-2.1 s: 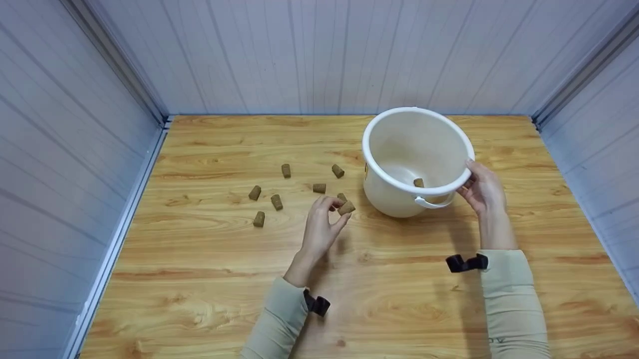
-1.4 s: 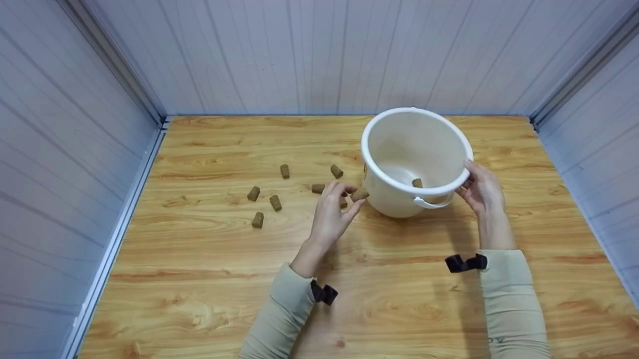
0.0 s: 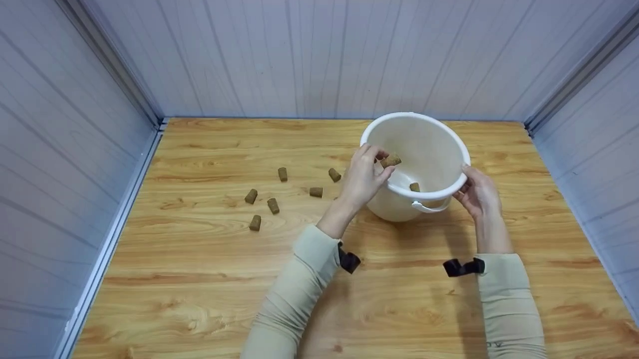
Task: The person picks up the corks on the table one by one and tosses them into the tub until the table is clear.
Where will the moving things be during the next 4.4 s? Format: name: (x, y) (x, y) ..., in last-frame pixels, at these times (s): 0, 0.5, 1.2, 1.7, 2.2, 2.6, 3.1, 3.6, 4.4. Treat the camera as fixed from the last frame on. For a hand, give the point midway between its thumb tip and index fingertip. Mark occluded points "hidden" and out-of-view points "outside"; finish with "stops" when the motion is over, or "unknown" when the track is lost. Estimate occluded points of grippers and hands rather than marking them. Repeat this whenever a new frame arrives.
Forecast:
left hand: (388, 160) (397, 159) (402, 158) (398, 156) (388, 163) (375, 172) (354, 178) (334, 184) (308, 189)

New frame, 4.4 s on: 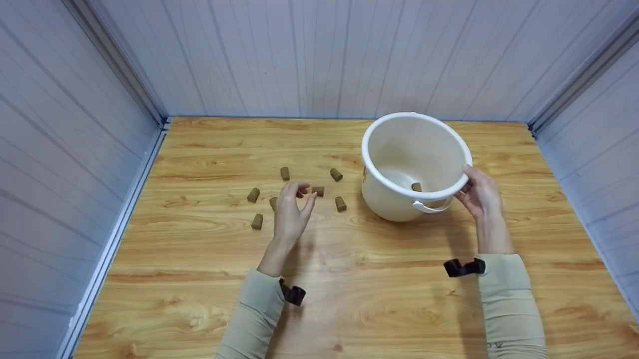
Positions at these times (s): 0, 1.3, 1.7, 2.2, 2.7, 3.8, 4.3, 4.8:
brown cork: (257, 221) (257, 221) (257, 221) (257, 220) (261, 222) (263, 221) (264, 219) (269, 214)
left hand: (310, 189) (264, 200) (257, 209) (254, 215) (256, 219) (259, 224) (259, 222) (265, 217)

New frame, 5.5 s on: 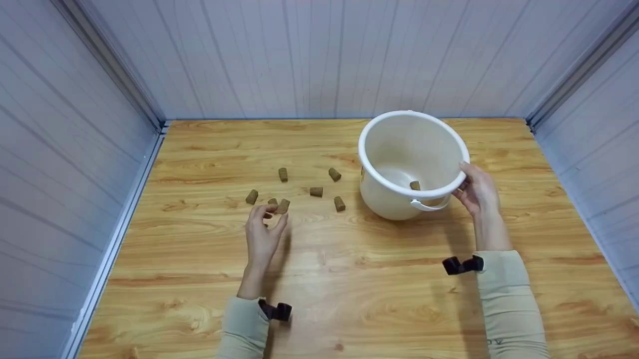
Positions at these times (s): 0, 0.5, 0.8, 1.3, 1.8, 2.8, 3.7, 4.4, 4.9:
brown cork: (283, 206) (299, 194) (313, 187) (342, 177) (370, 170) (402, 153) hidden hidden hidden
left hand: (280, 209) (295, 197) (310, 189) (338, 179) (366, 171) (397, 155) (397, 149) (366, 145) (339, 150)

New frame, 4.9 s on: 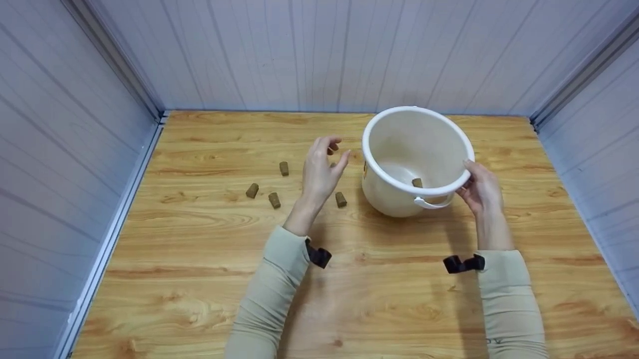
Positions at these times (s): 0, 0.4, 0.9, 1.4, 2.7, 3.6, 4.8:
left hand: (343, 145) (318, 149) (291, 157) (267, 168) (250, 189) stops

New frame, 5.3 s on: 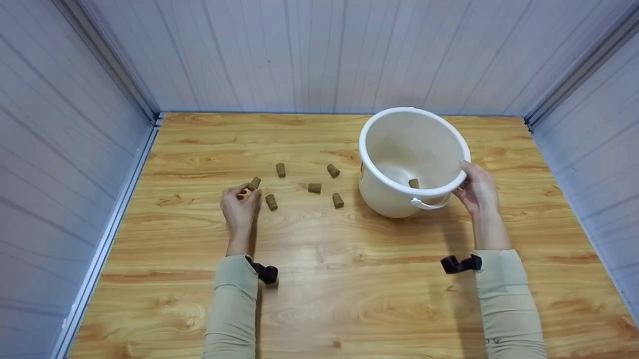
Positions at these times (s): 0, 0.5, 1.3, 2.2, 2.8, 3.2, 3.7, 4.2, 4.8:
brown cork: (254, 183) (263, 177) (288, 165) (345, 166) (379, 165) (397, 157) hidden hidden hidden
left hand: (252, 185) (260, 178) (286, 166) (341, 167) (373, 165) (392, 159) (400, 158) (398, 159) (378, 162)

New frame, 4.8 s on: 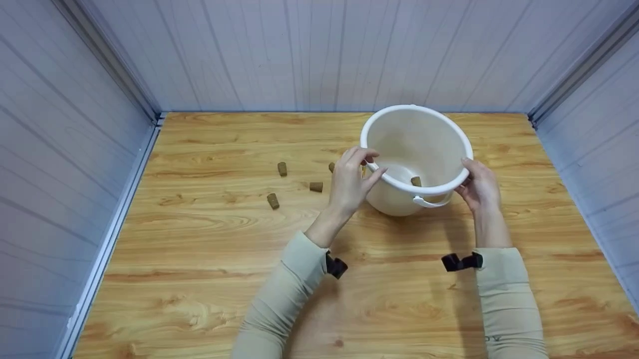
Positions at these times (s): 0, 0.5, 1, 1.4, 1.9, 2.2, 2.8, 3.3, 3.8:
left hand: (379, 161) (358, 165) (333, 175) (315, 183) (293, 190) (282, 194) (275, 197) (271, 196) (270, 195)

